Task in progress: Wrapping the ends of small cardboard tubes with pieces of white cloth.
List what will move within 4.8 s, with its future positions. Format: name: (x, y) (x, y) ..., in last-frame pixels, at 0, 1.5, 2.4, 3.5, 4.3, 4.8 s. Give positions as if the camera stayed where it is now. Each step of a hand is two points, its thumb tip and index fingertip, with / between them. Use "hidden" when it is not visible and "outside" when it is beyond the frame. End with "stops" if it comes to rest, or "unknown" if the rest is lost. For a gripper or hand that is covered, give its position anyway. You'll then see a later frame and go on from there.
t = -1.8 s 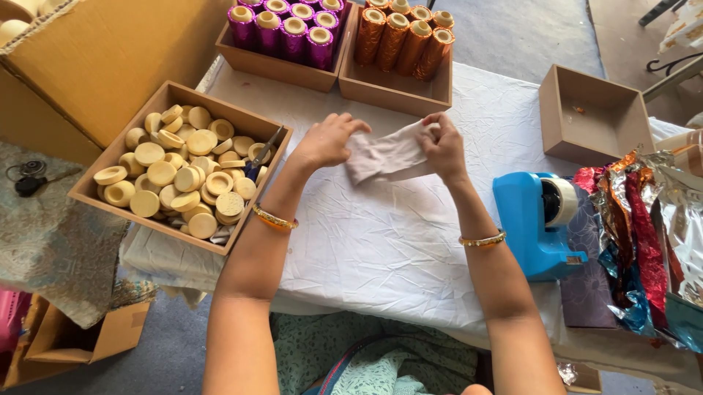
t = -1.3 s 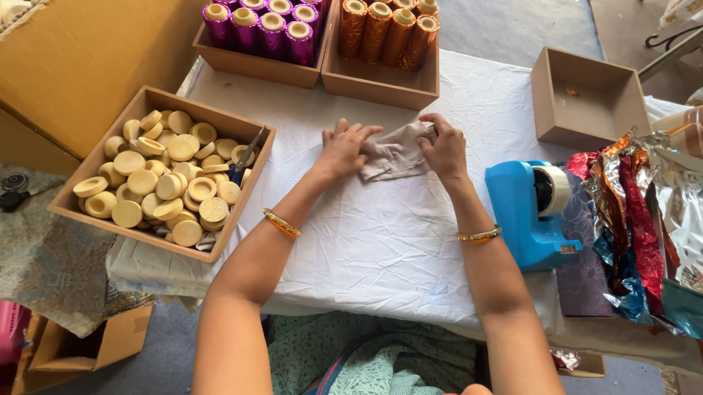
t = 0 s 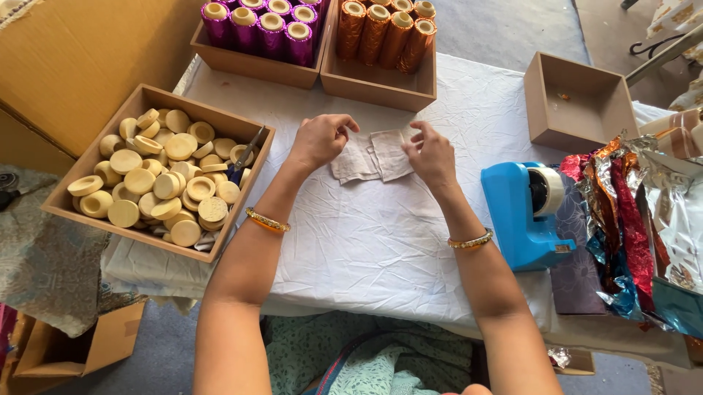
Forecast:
small white cloth: (371, 157) (351, 154) (344, 117) (358, 176) stops
left hand: (344, 132)/(355, 132) (338, 143)/(339, 117) (339, 98)/(340, 96) (329, 149)/(328, 123) outside outside
right hand: (404, 144)/(412, 125) (358, 155)/(373, 119) (368, 139)/(378, 112) (363, 156)/(362, 152) (359, 160)/(358, 155) (361, 162)/(361, 156)

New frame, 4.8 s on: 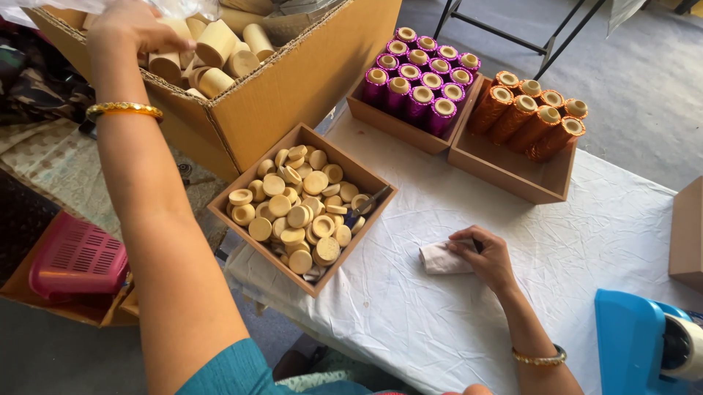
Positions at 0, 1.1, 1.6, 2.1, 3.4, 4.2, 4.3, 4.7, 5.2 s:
small white cloth: (446, 258) (453, 268) (454, 269) (441, 271) (477, 204) hidden hidden hidden hidden
plain cardboard tube: hidden (164, 50) (171, 26) hidden (491, 230) (493, 232) (483, 229) (484, 238) (480, 235)
left hand: (193, 48)/(157, 17) (160, 33)/(158, 28) outside (273, 62)/(277, 54) (475, 212)/(465, 211) (509, 224)/(505, 209) (526, 244)/(529, 225) (491, 217)/(485, 213) (535, 259)/(534, 252)
right hand: (450, 246)/(452, 240) (457, 256)/(457, 248) (457, 257)/(458, 250) (449, 256)/(451, 247) (501, 242)/(513, 243) (495, 251)/(501, 250) (501, 255)/(503, 258) (487, 261)/(501, 261) (497, 262)/(501, 264)

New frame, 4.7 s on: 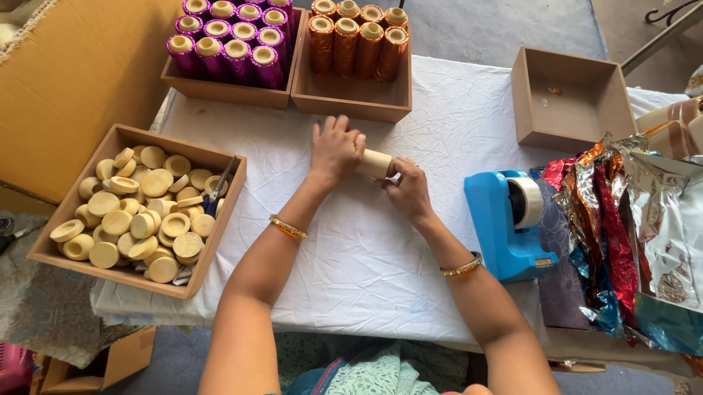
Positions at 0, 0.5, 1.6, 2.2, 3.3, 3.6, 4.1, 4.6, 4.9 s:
small white cloth: hidden hidden (368, 153) (367, 151) (373, 151) (375, 151) (350, 160) (324, 169) (332, 159)
plain cardboard tube: (367, 161) (360, 160) (369, 167) (366, 166) (354, 167) (370, 168) (352, 167) (373, 164) (356, 166)
left hand: (365, 138)/(362, 136) (407, 162)/(408, 156) (367, 144)/(365, 156) (369, 143)/(369, 156) (393, 154)/(387, 164) (374, 144)/(372, 157) (395, 154)/(386, 168) (379, 150)/(375, 159) (388, 152)/(380, 169)
right hand: (378, 182)/(388, 177) (389, 180)/(392, 180) (380, 179)/(387, 175) (380, 183)/(384, 179) (383, 184)/(383, 175) (380, 185)/(383, 179) (378, 187)/(377, 180) (379, 177)/(386, 173) (378, 187)/(377, 187)

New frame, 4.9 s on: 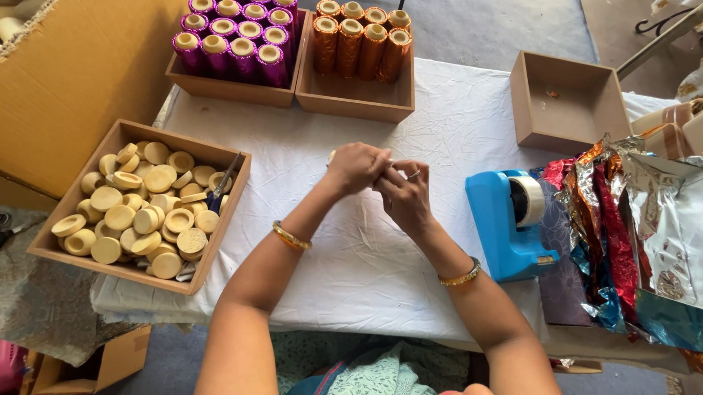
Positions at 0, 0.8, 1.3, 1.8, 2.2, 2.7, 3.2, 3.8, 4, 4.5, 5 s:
small white cloth: (332, 157) hidden hidden (324, 170) (336, 164) (349, 155) (363, 147) (334, 162) (324, 167) (367, 148) (369, 160)
plain cardboard tube: (356, 165) (366, 169) (350, 165) (374, 164) (365, 173) (348, 167) (367, 165) (364, 166) (374, 162) (370, 163) (369, 167)
left hand: (387, 150)/(378, 168) (374, 146)/(368, 162) (391, 149)/(383, 166) (379, 146)/(374, 157) (383, 148)/(377, 162) (389, 153)/(383, 164) (365, 141)/(363, 152) (365, 141)/(362, 157) (376, 143)/(371, 154) (371, 139)/(369, 154) (390, 146)/(383, 159)
right hand: (377, 186)/(377, 185) (380, 182)/(379, 182) (375, 184)/(377, 179) (384, 174)/(387, 171) (380, 186)/(382, 181) (377, 181)/(380, 173) (375, 178)/(385, 172) (378, 181)/(382, 177) (377, 178)/(387, 169) (385, 179)/(391, 176) (381, 180)/(384, 179)

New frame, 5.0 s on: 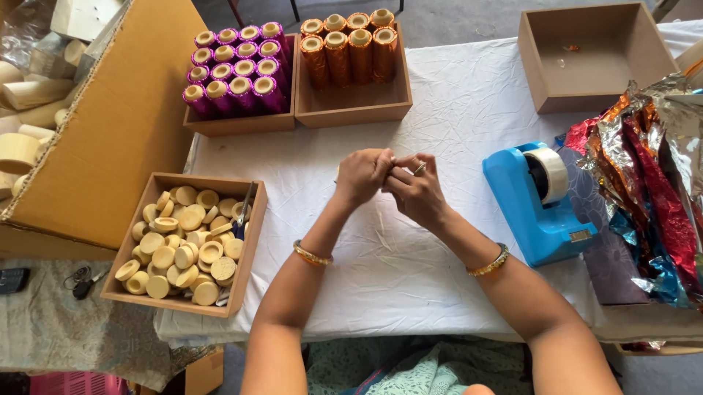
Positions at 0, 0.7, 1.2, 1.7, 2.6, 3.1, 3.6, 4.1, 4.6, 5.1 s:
small white cloth: (373, 163) (378, 181) (356, 181) (334, 181) (332, 182) (330, 177) (328, 172) (326, 167) (349, 167) (372, 167)
plain cardboard tube: (371, 171) (367, 173) (356, 174) (374, 163) (375, 160) (375, 167) (349, 173) (354, 166) (367, 168) (383, 165)
left hand: (387, 147)/(387, 161) (384, 146)/(384, 163) (392, 149)/(391, 164) (384, 148)/(382, 159) (383, 147)/(382, 157) (372, 146)/(373, 159) (382, 153)/(382, 166) (374, 146)/(370, 161) (381, 148)/(384, 159) (358, 136)/(392, 145)
right hand: (385, 182)/(387, 181) (386, 182)/(387, 183) (382, 184)/(383, 181) (387, 177)/(392, 170) (384, 174)/(391, 167) (384, 180)/(392, 170) (377, 182)/(372, 179) (379, 181)/(380, 177) (379, 178)/(384, 175) (382, 180)/(389, 174)

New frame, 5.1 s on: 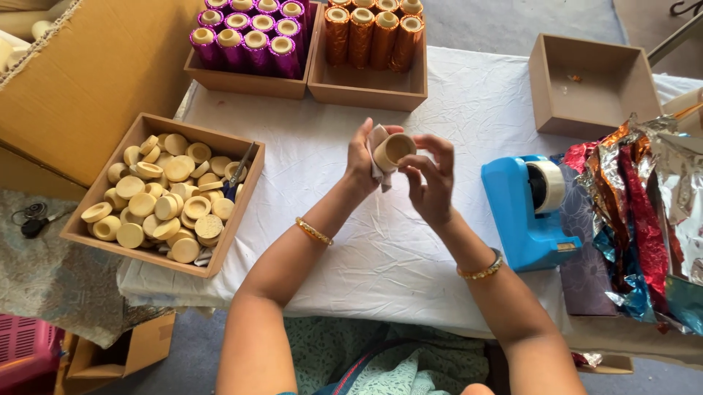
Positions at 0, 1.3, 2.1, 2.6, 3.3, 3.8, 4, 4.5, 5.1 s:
small white cloth: (378, 154) (386, 132) (374, 143) (371, 139) (366, 133) stops
plain cardboard tube: (393, 151) (398, 159) (382, 172) (384, 166) stops
left hand: (370, 119)/(401, 134) (384, 130)/(375, 120) (373, 124)/(375, 125) (377, 126)/(378, 128) stops
right hand: (394, 165)/(402, 160) (384, 165)/(397, 137) (376, 190)/(381, 145) (379, 190)/(389, 143) (382, 187)/(380, 153) (381, 190)/(383, 149) (386, 181)/(379, 153) (386, 185)/(381, 150) (381, 185)/(387, 149)

